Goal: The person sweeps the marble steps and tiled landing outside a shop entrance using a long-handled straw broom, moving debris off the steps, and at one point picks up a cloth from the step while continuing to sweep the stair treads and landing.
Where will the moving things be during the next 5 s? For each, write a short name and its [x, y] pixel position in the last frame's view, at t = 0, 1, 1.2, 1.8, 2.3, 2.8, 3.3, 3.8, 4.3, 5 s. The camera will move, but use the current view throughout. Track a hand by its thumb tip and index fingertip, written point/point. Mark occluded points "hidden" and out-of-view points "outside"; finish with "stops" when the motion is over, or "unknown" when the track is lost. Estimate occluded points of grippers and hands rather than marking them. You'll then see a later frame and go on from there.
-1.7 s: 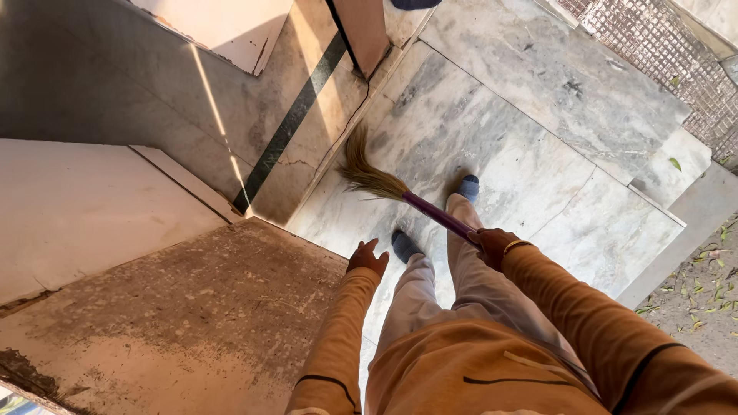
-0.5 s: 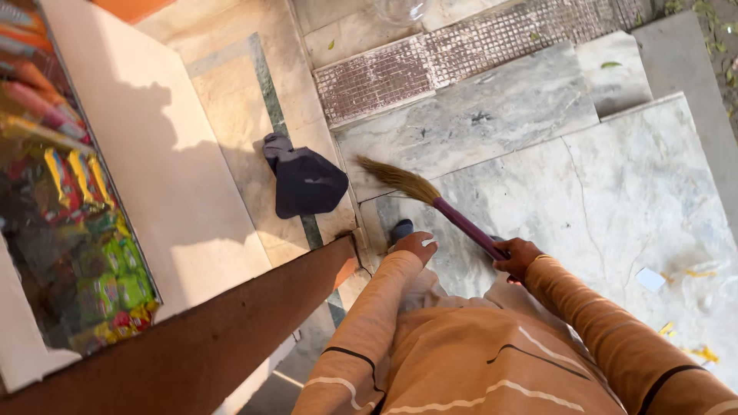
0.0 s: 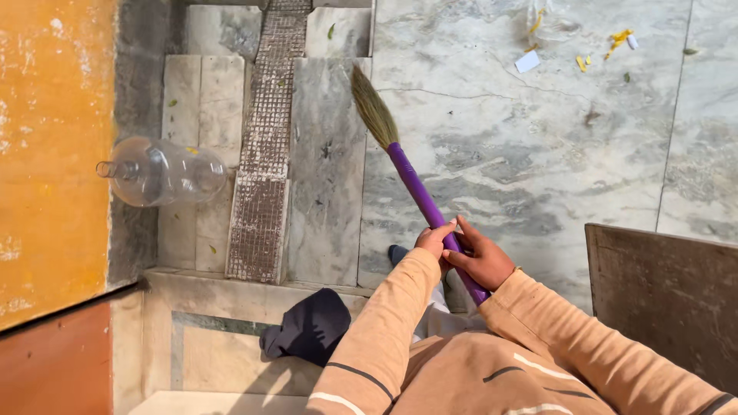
straw broom with purple handle: [408, 175] [539, 166] [548, 177] [518, 219] [545, 263] [562, 284] [576, 318] [562, 316] [572, 339] [527, 225]
cream hinged counter door with brown back: [663, 294] outside [715, 344] outside outside outside [606, 382] stops
left hand: [448, 212]/[456, 218] [491, 215]/[486, 200] [486, 213]/[486, 195] [467, 225]/[469, 213] [503, 269]/[489, 256] [498, 286]/[498, 264] [494, 319]/[528, 291] [476, 352]/[470, 338] [485, 294]/[473, 275] [470, 232]/[467, 223]
right hand: [447, 251]/[456, 214] outside outside outside [548, 375]/[592, 407] outside [562, 309]/[561, 328] [522, 310]/[568, 323] [507, 343]/[546, 350] [488, 257]/[513, 241]

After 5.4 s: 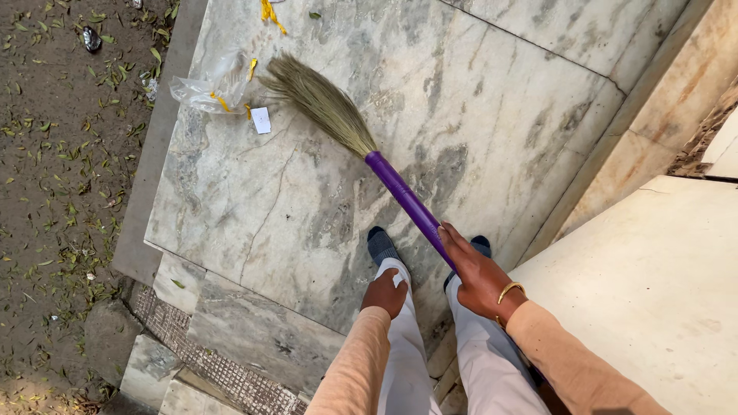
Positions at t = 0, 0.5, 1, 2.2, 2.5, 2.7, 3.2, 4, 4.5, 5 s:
straw broom with purple handle: [381, 167] [606, 197] [502, 196] [549, 168] [432, 136] [370, 121] [629, 99] [424, 14] outside outside
left hand: [408, 278]/[397, 265] [410, 270]/[401, 258] [426, 266]/[417, 262] [397, 250]/[393, 251] [380, 264]/[379, 265] [370, 254]/[370, 256] [368, 205]/[363, 193] [434, 108]/[409, 106] [507, 18]/outside [536, 7]/outside
right hand: [470, 278]/[438, 229] [588, 286]/[620, 234] [498, 268]/[513, 216] [523, 272]/[554, 239] [436, 246]/[452, 197] [409, 227]/[413, 171] [594, 219]/[623, 178] [483, 134]/[466, 79] [674, 138]/[736, 56] [691, 187]/[713, 151]

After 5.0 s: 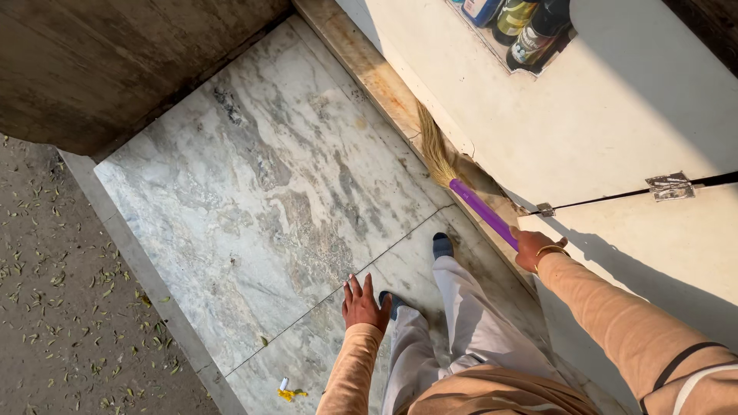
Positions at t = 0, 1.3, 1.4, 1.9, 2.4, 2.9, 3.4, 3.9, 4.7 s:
straw broom with purple handle: [461, 191] [440, 108] [437, 111] [375, 79] [367, 78] [340, 29] [292, 69] [186, 185] outside
left hand: [391, 294]/[367, 268] [368, 233]/[351, 206] [365, 229]/[349, 202] [329, 196]/[312, 174] [314, 192]/[295, 173] [322, 140]/[301, 123] [310, 177]/[290, 172] [267, 222]/[248, 228] outside
right hand: [526, 254]/[509, 224] [472, 179]/[471, 141] [470, 178]/[468, 142] [430, 148]/[426, 116] [421, 130]/[413, 103] [385, 69]/[384, 49] [336, 99]/[329, 81] [249, 168]/[232, 174] outside

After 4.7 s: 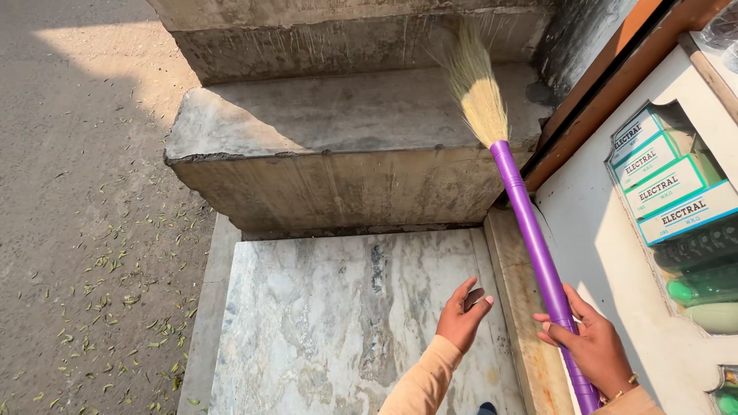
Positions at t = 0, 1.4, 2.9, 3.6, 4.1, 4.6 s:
straw broom with purple handle: [517, 190] [255, 356] [393, 369] [231, 318] [325, 340] [316, 307]
left hand: [489, 301]/[473, 279] [326, 366]/[338, 349] [492, 369]/[507, 383] [442, 349]/[449, 376] [428, 351]/[432, 379] [427, 361]/[428, 388]
right hand: [551, 327]/[561, 286] [380, 308]/[335, 309] [388, 286]/[385, 305] [266, 276]/[259, 279] [346, 227]/[337, 256] [332, 226]/[326, 247]

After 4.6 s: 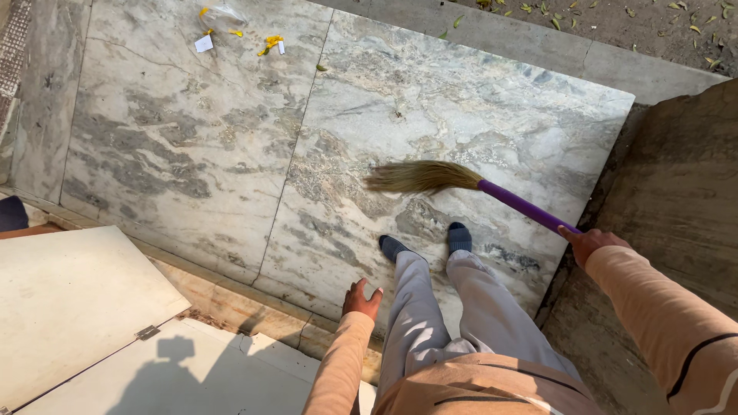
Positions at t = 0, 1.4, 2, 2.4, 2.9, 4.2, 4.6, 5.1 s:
straw broom with purple handle: [487, 187] [546, 194] outside [313, 103] [258, 247] [267, 69] [300, 122] outside
yellow wrapper scrap with white piece: [272, 44] [272, 44] [272, 44] [272, 44] [272, 44] [272, 44] [272, 44] outside
left hand: [386, 283]/[365, 269] [359, 262]/[341, 252] [401, 194]/[388, 189] [386, 169]/[386, 174] [301, 206]/[314, 215] [308, 191]/[293, 191] [312, 214]/[300, 216] [309, 199]/[300, 201]
right hand: [586, 245]/[557, 223] [521, 194]/[524, 201] [515, 104]/[524, 85] [427, 150]/[411, 116] [349, 227]/[322, 205] [362, 80]/[339, 68] [386, 107]/[365, 106] [393, 21]/[377, 4]

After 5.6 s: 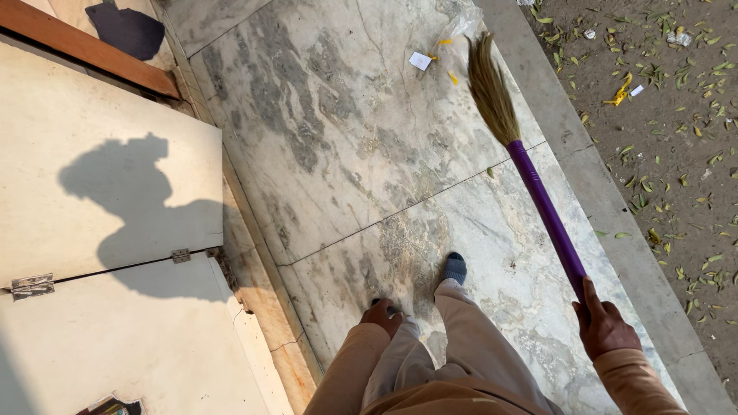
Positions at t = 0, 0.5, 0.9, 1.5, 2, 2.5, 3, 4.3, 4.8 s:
straw broom with purple handle: [526, 169] [477, 270] [565, 199] [391, 168] [333, 203] [302, 201] [305, 219] [379, 169] [377, 155]
left hand: [404, 310]/[393, 297] [398, 306]/[388, 293] [396, 304]/[386, 292] [397, 249]/[401, 253] [368, 264]/[377, 263] [334, 274]/[315, 259] [305, 288]/[280, 278] [380, 249]/[371, 217] [391, 230]/[405, 236]
right hand: [572, 304]/[581, 270] [554, 358]/[545, 333] [580, 286]/[596, 265] [422, 289]/[435, 252] [367, 297]/[373, 250] [356, 282]/[341, 250] [365, 282]/[347, 257] [446, 238]/[428, 214] [420, 251]/[410, 212]

